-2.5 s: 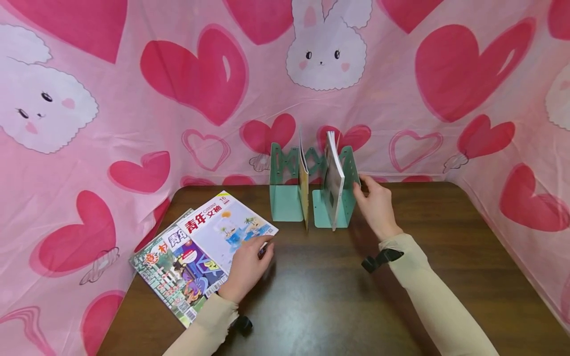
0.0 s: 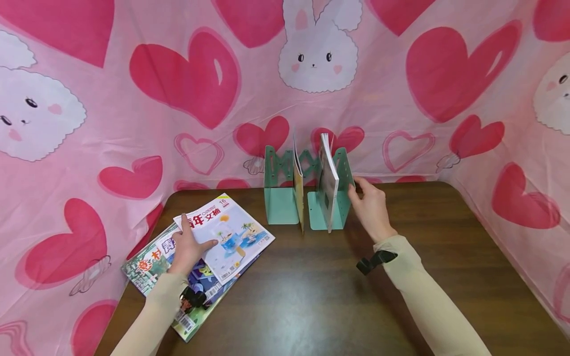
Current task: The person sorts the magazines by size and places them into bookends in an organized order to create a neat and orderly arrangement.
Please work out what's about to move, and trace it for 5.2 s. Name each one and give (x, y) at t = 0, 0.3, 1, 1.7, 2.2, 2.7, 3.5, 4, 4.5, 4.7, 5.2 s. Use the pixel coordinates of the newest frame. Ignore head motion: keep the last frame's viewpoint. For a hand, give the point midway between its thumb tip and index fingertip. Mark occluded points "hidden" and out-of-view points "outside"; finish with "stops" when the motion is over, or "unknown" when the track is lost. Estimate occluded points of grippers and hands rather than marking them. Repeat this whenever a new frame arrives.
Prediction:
pale lavender magazine with red title: (224, 236) (225, 236) (225, 235) (223, 234) (225, 235) (230, 242) (231, 234) (235, 227) (245, 224) (248, 226) (259, 230)
left hand: (196, 229) (189, 230) (202, 228) (199, 222) (202, 226) (204, 227) (207, 226) (220, 226) (229, 231) (232, 232) (244, 239)

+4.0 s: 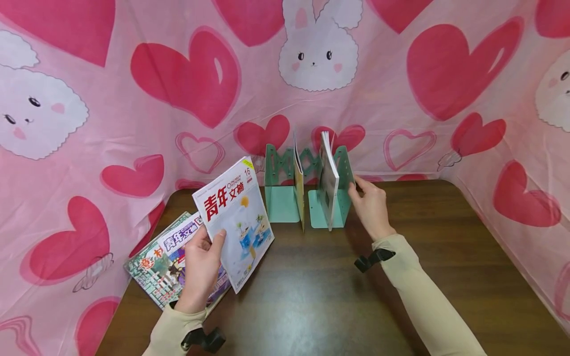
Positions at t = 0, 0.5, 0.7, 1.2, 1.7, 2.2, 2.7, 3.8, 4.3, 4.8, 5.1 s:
pale lavender magazine with red title: (236, 224) (245, 222) (248, 224) (260, 227) (279, 228) (294, 218) (303, 207) (305, 185) (297, 186) (306, 186) (311, 185)
left hand: (221, 224) (230, 229) (233, 230) (244, 237) (265, 242) (283, 228) (295, 218) (298, 203) (292, 207) (300, 212) (307, 210)

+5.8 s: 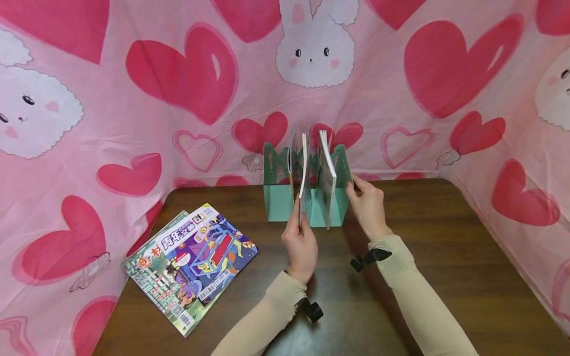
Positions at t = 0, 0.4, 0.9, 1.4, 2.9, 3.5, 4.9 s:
left hand: (302, 205) (308, 194) (307, 187) (308, 183) (298, 200) (283, 212) (199, 236)

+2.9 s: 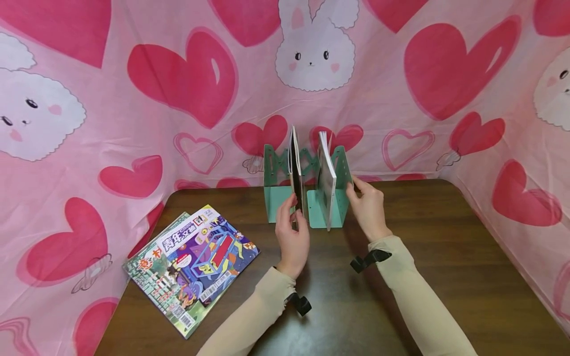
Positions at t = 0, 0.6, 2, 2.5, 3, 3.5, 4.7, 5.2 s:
left hand: (298, 203) (283, 214) (200, 237) (184, 249) (180, 254) (178, 251) (186, 249) (195, 259)

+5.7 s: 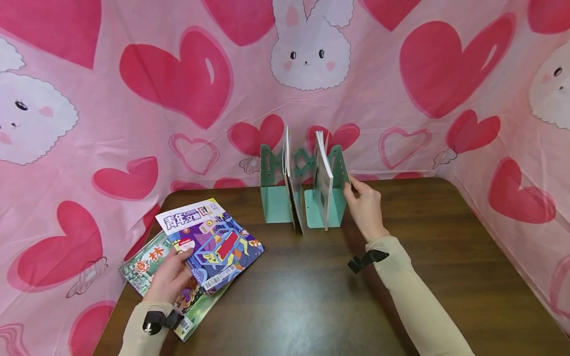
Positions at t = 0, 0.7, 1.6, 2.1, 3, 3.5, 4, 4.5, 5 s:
purple illustrated magazine: (211, 244) (208, 233) (206, 237) (212, 217) (223, 215) (239, 219) (248, 225) (263, 231) (275, 226)
left hand: (190, 244) (187, 231) (195, 230) (205, 228) (214, 231) (233, 241) (240, 252) (250, 253) (266, 251)

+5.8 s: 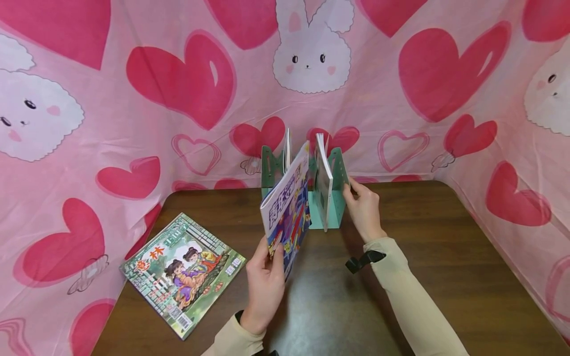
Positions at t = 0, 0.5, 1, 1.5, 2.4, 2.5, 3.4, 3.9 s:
purple illustrated magazine: (288, 211) (292, 197) (295, 184) (302, 175) (302, 175) (302, 176) (296, 177) (294, 178)
left hand: (282, 234) (289, 221) (295, 208) (301, 199) (306, 194) stops

